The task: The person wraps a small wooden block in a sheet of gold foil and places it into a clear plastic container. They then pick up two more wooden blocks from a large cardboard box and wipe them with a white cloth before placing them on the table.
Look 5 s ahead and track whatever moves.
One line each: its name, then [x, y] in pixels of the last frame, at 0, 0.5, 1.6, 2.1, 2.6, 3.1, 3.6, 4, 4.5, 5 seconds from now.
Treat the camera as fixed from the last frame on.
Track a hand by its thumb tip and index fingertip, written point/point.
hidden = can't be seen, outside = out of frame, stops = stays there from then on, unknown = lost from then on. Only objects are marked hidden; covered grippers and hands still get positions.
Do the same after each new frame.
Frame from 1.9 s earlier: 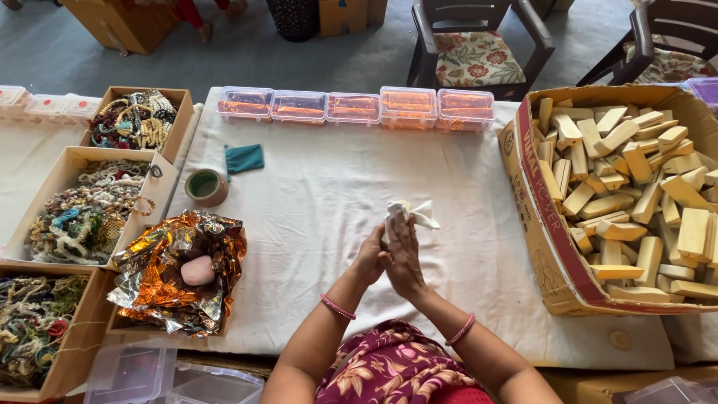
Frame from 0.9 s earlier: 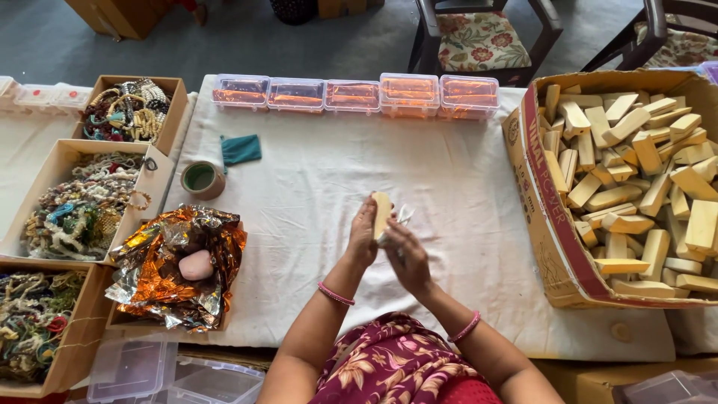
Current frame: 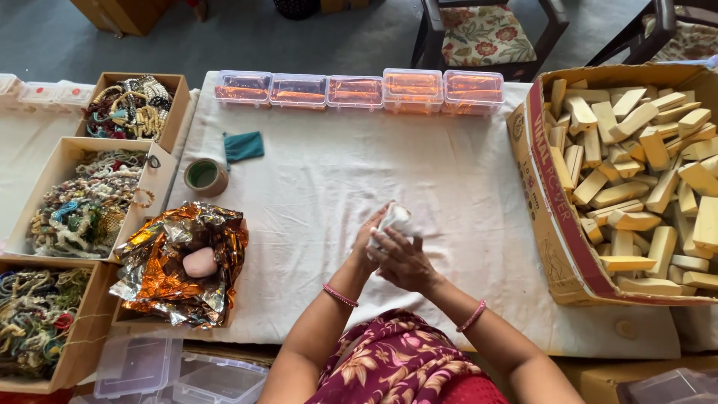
white cloth: [395, 223] [395, 234] [421, 225] [394, 234] [420, 224] [442, 214] [382, 230] [392, 225] stops
pale wooden block: [397, 217] hidden [392, 241] [387, 245] [400, 231] [407, 234] hidden hidden hidden [378, 238]
left hand: [382, 210]/[394, 201] [386, 224]/[396, 222] [388, 232]/[396, 230] [380, 228]/[390, 235] [386, 227]/[393, 235] [393, 237]/[394, 232] [381, 233]/[386, 235] [381, 234]/[387, 227] [376, 228]/[382, 238] [383, 233]/[387, 229]
right hand: [375, 255]/[376, 240] [376, 258]/[378, 244] [407, 230]/[405, 219] [397, 234]/[392, 224] [440, 198]/[436, 200] [469, 188]/[456, 195] [392, 235]/[382, 224] [387, 244]/[385, 236] [381, 237]/[385, 232] [384, 231]/[390, 230]

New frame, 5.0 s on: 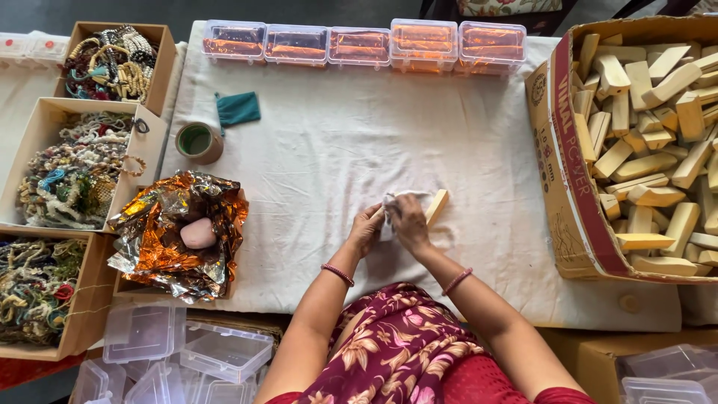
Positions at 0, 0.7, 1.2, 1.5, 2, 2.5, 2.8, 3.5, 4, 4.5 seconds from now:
white cloth: [397, 203] [383, 217] [381, 222] [381, 219] [400, 203] [381, 220] [392, 217] [400, 203] [436, 193] [394, 216]
pale wooden block: [379, 213] [392, 208] [393, 208] [392, 207] [386, 216] [392, 210] [386, 215] [381, 216] [385, 208] [375, 201]
pale wooden block: [435, 206] [435, 206] [435, 206] [435, 206] [435, 206] [435, 206] [435, 206] [435, 206] [416, 208] [399, 209]
left hand: [385, 208]/[389, 203] [377, 202]/[385, 212] [370, 199]/[387, 206] [367, 197]/[384, 204] [375, 201]/[390, 206] [368, 198]/[389, 204] [369, 203]/[386, 209] [368, 201]/[385, 205] [379, 204]/[381, 200] [388, 202]/[402, 201]
right hand: [386, 207]/[392, 205] [379, 218]/[380, 213] [385, 218]/[383, 208] [387, 218]/[380, 209] [397, 211]/[387, 202] [392, 226]/[380, 215] [393, 221]/[388, 212] [397, 212]/[388, 201] [436, 192]/[431, 183] [400, 221]/[397, 210]

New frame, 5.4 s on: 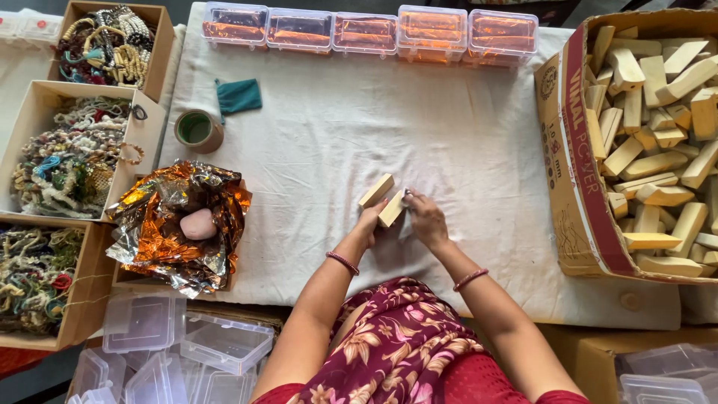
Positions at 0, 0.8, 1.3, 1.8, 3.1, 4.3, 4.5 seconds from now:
white cloth: [407, 199] [393, 208] [418, 199] [453, 204] [453, 204] [384, 215] [390, 203]
pale wooden block: [376, 190] [376, 190] [376, 190] [383, 190] [390, 193] [401, 190] [400, 191]
pale wooden block: [393, 209] [389, 212] [406, 200] [399, 200] [397, 197] [408, 192] [406, 194]
left hand: [386, 199]/[396, 208] [384, 203]/[393, 211] [409, 213]/[401, 201] [382, 208]/[376, 174] [399, 213]/[387, 188] [380, 193]/[387, 210] [381, 197]/[388, 204]
right hand: [409, 206]/[399, 199] [400, 217]/[390, 205] [419, 205]/[414, 193] [395, 212]/[411, 191] [411, 202]/[411, 195] [383, 215]/[386, 202] [399, 199]/[401, 192]

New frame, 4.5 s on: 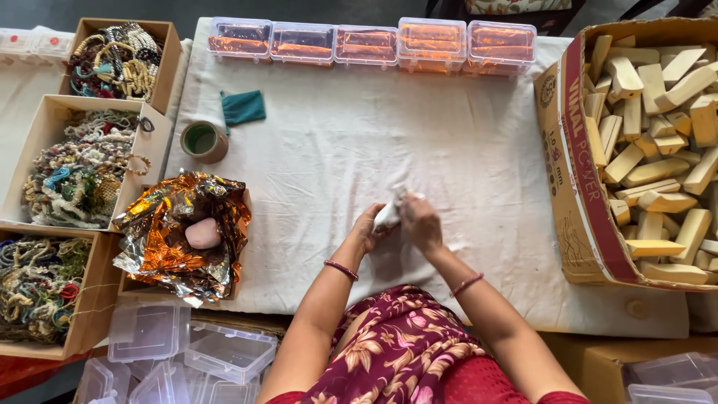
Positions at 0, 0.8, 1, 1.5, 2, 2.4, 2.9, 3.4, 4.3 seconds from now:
white cloth: [392, 209] [420, 196] [402, 217] [410, 200] [403, 210] [407, 220] [414, 204] [401, 219] [419, 206]
pale wooden block: [402, 197] [396, 202] [400, 200] [387, 205] [395, 201] [401, 198] [389, 206] [402, 200] [386, 204]
pale wooden block: [408, 200] [399, 206] [408, 203] [391, 210] [403, 204] [408, 203] [392, 212] [409, 205] [391, 212]
left hand: [383, 202]/[391, 210] [395, 218]/[388, 182] [389, 228]/[381, 188] [384, 226]/[373, 189] [377, 217]/[371, 191] [381, 220]/[371, 192] [389, 225]/[373, 190] [378, 220]/[374, 191] [383, 224]/[378, 191]
right hand: [401, 204]/[403, 197] [421, 197]/[424, 190] [392, 219]/[385, 210] [405, 202]/[399, 194] [395, 211]/[385, 200] [388, 216]/[378, 207] [407, 201]/[402, 192] [383, 219]/[382, 208] [404, 206]/[401, 194]

